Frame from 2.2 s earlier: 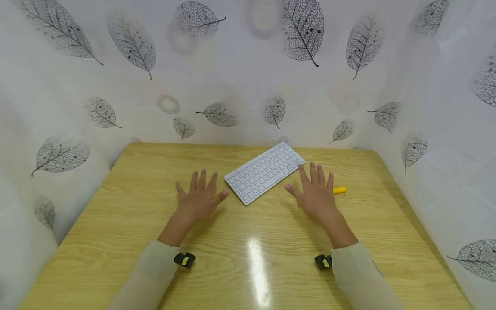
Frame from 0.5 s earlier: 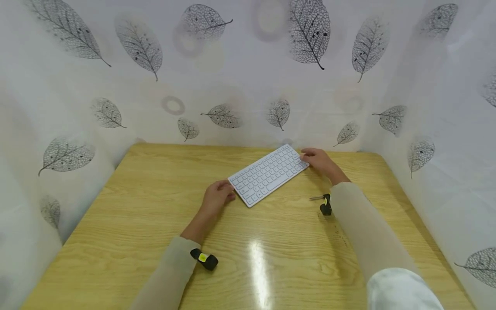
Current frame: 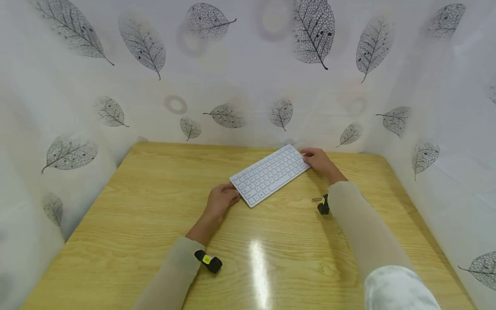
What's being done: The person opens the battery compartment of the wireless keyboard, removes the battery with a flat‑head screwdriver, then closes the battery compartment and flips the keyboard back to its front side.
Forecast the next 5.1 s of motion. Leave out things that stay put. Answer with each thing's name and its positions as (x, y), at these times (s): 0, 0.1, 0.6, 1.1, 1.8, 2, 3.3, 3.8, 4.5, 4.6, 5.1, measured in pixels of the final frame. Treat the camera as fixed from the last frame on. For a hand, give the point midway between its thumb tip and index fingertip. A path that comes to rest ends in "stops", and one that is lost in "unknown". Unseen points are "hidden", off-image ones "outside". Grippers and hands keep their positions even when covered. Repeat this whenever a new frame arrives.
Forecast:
white wireless keyboard: (270, 175) (271, 175) (270, 176) (268, 175) (264, 175) (263, 175) (258, 182) (259, 191) (262, 200) (263, 202) (266, 207)
left hand: (236, 189) (237, 190) (235, 190) (230, 185) (223, 181) (222, 179) (215, 179) (214, 186) (216, 195) (216, 198) (219, 203)
right hand: (303, 154) (303, 155) (303, 157) (303, 161) (302, 167) (303, 170) (301, 185) (302, 197) (308, 205) (309, 206) (313, 210)

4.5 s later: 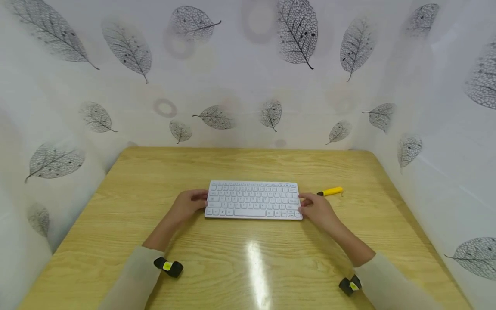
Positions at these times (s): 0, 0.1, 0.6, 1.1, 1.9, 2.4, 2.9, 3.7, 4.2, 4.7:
white wireless keyboard: (253, 200) (255, 202) (258, 207) (260, 208) (259, 208) (259, 208) (260, 208) (251, 201) (243, 195) (240, 189)
left hand: (207, 197) (208, 200) (211, 205) (212, 208) (218, 193) (216, 189) (215, 190) (208, 177) (203, 165) (202, 156)
right hand: (299, 203) (300, 204) (305, 208) (306, 209) (306, 209) (306, 210) (306, 214) (297, 212) (287, 210) (282, 210)

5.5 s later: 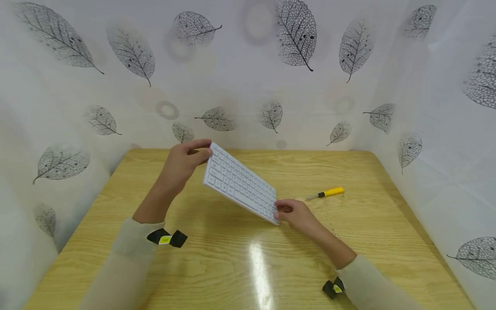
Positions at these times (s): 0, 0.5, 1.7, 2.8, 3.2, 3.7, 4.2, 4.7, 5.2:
white wireless keyboard: (242, 183) (243, 182) (248, 177) (251, 175) (257, 175) (264, 175) (267, 176) (271, 176) (277, 176)
left hand: (210, 146) (215, 143) (234, 136) (248, 129) (258, 129) (270, 129) (273, 131) (277, 142) (280, 159)
right hand: (275, 210) (267, 206) (254, 188) (251, 165) (260, 162) (271, 156) (276, 157) (286, 158) (296, 160)

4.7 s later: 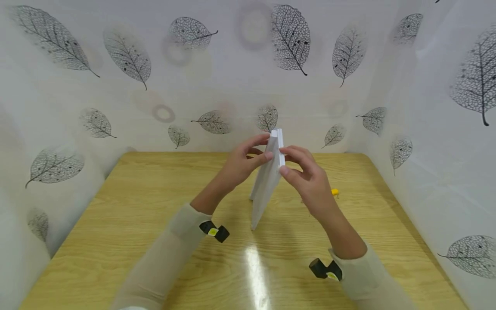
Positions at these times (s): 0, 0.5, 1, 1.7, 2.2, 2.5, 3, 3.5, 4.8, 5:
white wireless keyboard: (267, 178) (273, 178) (279, 180) (290, 184) (297, 189) (299, 192) (292, 196) (273, 200) (250, 203) (249, 203)
small white battery cover: hidden hidden hidden hidden (318, 155) (323, 161) (315, 168) (298, 176) (275, 185) (276, 185)
left hand: (272, 144) (275, 161) (274, 176) (271, 192) (266, 199) (264, 201) (255, 201) (239, 200) (218, 198) (218, 198)
right hand: (280, 160) (291, 162) (303, 166) (326, 173) (339, 183) (344, 188) (339, 194) (320, 200) (294, 210) (293, 211)

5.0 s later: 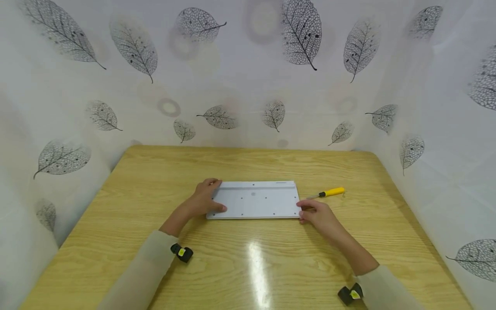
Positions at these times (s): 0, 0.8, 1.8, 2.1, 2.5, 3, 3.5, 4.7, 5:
left hand: (223, 194) (223, 194) (223, 192) (226, 188) (239, 183) (253, 182) (266, 183) (282, 186) (282, 186)
right hand: (298, 208) (298, 210) (300, 200) (299, 186) (293, 182) (290, 184) stops

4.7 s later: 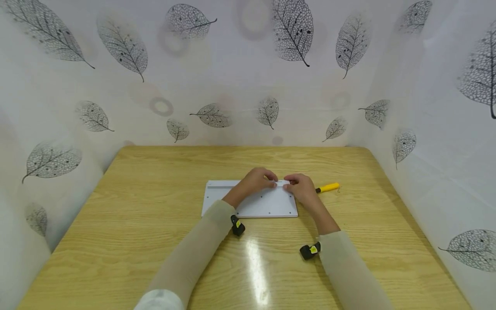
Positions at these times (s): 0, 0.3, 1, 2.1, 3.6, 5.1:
small white battery cover: (279, 183) (279, 182) (280, 182) (278, 178) (233, 166) (218, 160)
left hand: (277, 183) (277, 183) (277, 183) (274, 176) (229, 164) (214, 158)

